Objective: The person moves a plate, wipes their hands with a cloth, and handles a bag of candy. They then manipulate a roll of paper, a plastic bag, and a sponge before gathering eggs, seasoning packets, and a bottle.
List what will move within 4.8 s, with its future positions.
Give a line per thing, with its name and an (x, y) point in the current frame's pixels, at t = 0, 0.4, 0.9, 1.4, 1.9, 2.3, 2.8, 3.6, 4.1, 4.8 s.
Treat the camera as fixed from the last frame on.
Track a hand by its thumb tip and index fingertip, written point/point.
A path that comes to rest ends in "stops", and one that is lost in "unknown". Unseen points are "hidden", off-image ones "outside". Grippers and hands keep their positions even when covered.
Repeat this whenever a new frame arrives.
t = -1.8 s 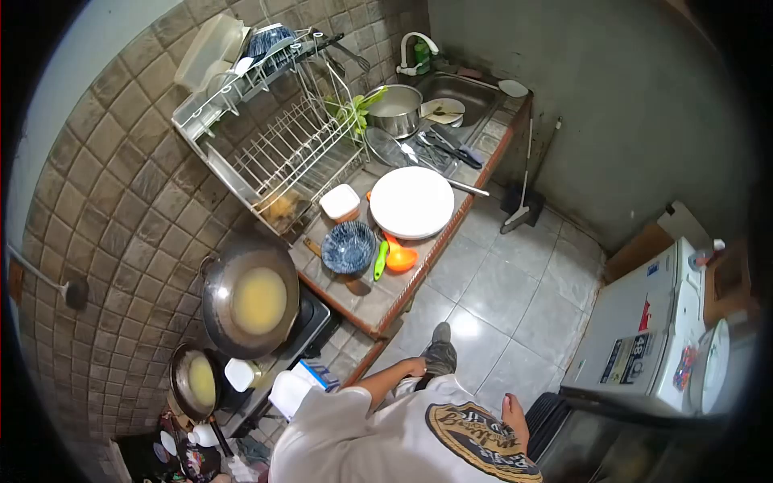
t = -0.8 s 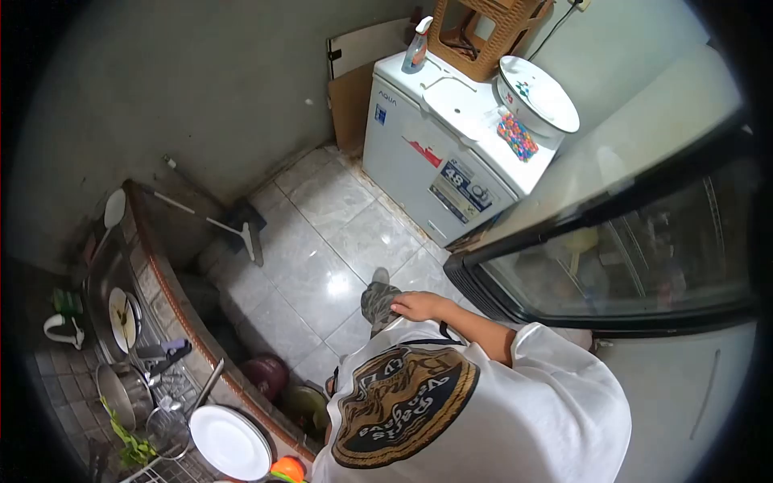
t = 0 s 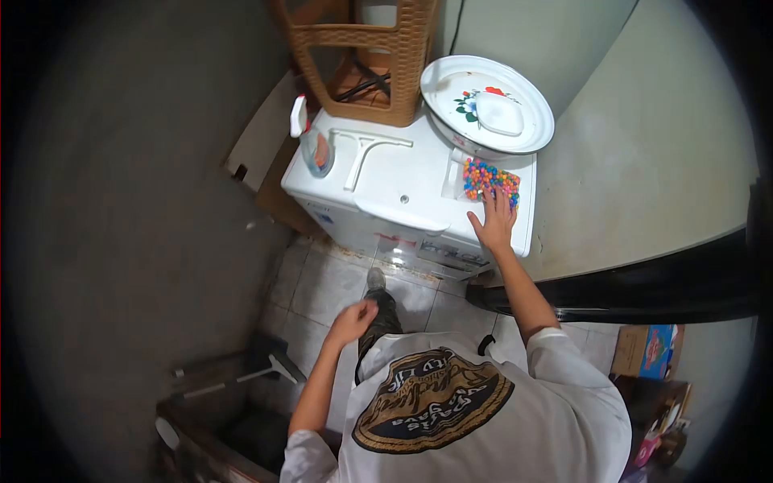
bag of colorful candy: (488, 182) (500, 190) (509, 184) (502, 182) (502, 182) hidden hidden hidden hidden hidden
small white paper roll: (459, 156) (459, 156) (455, 155) (453, 207) (576, 395) (580, 446) (620, 441) (646, 454) (630, 478) outside
left hand: (376, 310)/(375, 306) (448, 169)/(445, 152) (466, 164)/(450, 145) (449, 205)/(449, 200) (586, 387)/(577, 391) (586, 443)/(581, 441) (624, 441)/(619, 437) (646, 452)/(644, 449) (631, 477)/(626, 475) outside
right hand: (472, 214)/(487, 191) (491, 205)/(503, 197) (508, 212)/(506, 189) (483, 230)/(497, 215) (568, 398)/(583, 392) (579, 445)/(587, 448) (620, 440)/(625, 444) (649, 455)/(653, 455) (634, 477)/(634, 480) outside

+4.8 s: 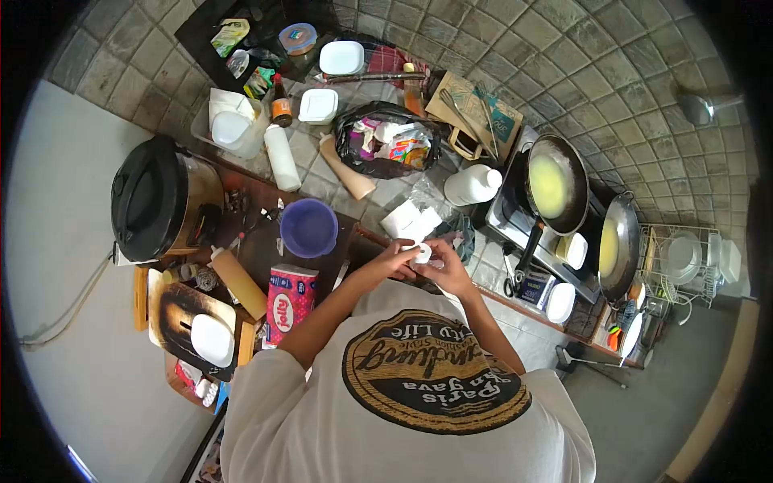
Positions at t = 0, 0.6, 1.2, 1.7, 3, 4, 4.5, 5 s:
small white paper roll: (420, 252) (433, 192) (437, 191) hidden hidden hidden hidden hidden
left hand: (418, 250)/(413, 245) (395, 230)/(393, 232) (392, 243)/(390, 243) (385, 239)/(384, 239) (371, 242)/(371, 244) (414, 207)/(414, 193) (420, 199)/(423, 193) (421, 215)/(425, 206)
right hand: (420, 269)/(423, 246) (425, 198)/(439, 186) (431, 191)/(442, 186) (425, 195)/(434, 190) (425, 201)/(420, 190) (442, 216)/(449, 211) (440, 210)/(442, 208) (438, 203)/(440, 202)

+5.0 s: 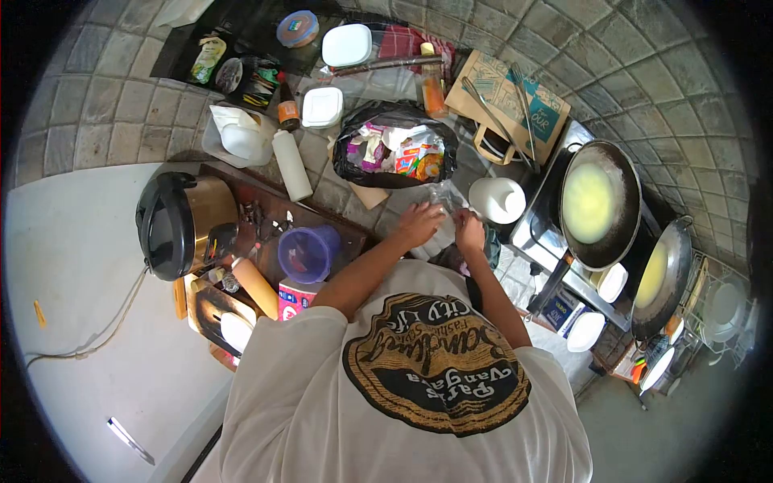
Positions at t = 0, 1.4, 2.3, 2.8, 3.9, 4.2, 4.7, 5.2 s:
clear plastic bag of white rolls: (437, 227) (425, 244) (414, 250) (419, 251) (409, 270) (335, 333) (281, 352) (287, 329)
left hand: (435, 229)/(441, 218) (407, 252)/(406, 228) (412, 236)/(408, 229) (412, 242)/(412, 226) (397, 282)/(395, 274) (323, 340)/(320, 337) (254, 344)/(260, 343) (255, 324)/(259, 320)
right hand: (456, 215)/(460, 213) (440, 231)/(447, 233) (427, 248)/(433, 235) (438, 229)/(439, 229) (436, 254)/(432, 236) (419, 237)/(415, 214) (406, 231)/(402, 217) (417, 230)/(415, 219)

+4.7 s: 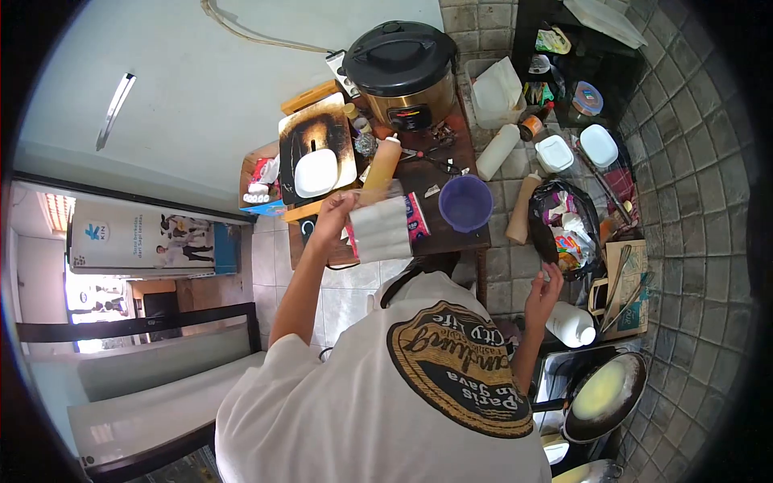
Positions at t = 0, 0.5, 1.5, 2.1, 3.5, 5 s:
green and yellow seasoning packet: (552, 40) (552, 40) (552, 40) (552, 40) (571, 61) (535, 276)
left hand: (352, 195)/(356, 201) (349, 186)/(355, 189) (447, 110)/(442, 114) (547, 36)/outside (569, 95)/(560, 66) (558, 213)/(558, 201)
right hand: (542, 274)/(546, 265) (541, 282)/(544, 275) (538, 280)/(540, 276) (536, 287)/(541, 283) (539, 293)/(542, 290) (498, 332)/(504, 328)

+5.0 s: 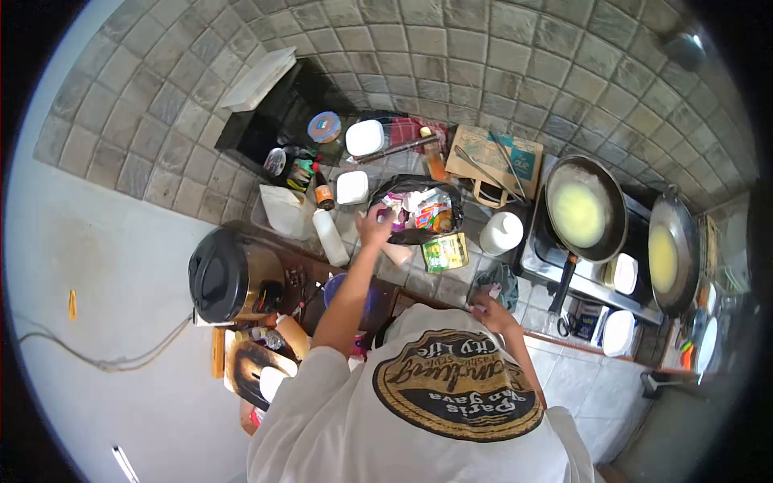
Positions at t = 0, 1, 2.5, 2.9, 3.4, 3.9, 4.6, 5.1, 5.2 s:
black plastic trash bag with wrappers: (417, 209) (455, 203) (638, 445) (652, 439) (687, 426) (690, 406) stops
left hand: (393, 215)/(384, 210) (423, 172)/(420, 163) (656, 442)/(657, 441) (671, 438)/(670, 438) (700, 423)/(700, 423) (699, 401)/(700, 400) (704, 410)/(704, 410) (711, 399)/(711, 399) (710, 397)/(710, 397)
right hand: (471, 311)/(473, 303) (490, 384)/(496, 379) (577, 456)/(571, 456) (599, 451)/(596, 448) (620, 457)/(616, 456) (639, 452)/(636, 450) (643, 431)/(641, 428) (647, 436)/(643, 433) (647, 437)/(644, 433)

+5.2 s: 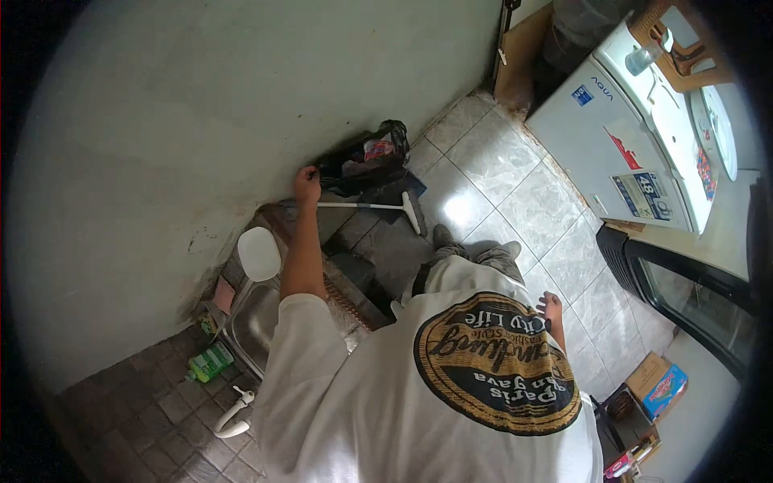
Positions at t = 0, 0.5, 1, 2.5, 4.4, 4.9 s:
black plastic trash bag with wrappers: (365, 161) (366, 190) (365, 194) (402, 181) hidden hidden
left hand: (316, 174)/(313, 168) (322, 172)/(318, 158) (322, 168)/(319, 159) (430, 269)/(431, 266) (618, 349)/(615, 345) (632, 369)/(631, 366)
right hand: (547, 292)/(543, 293) (541, 305)/(537, 307) (544, 298)/(541, 300) (533, 314)/(522, 318) (588, 409)/(582, 404) (608, 418)/(601, 413)

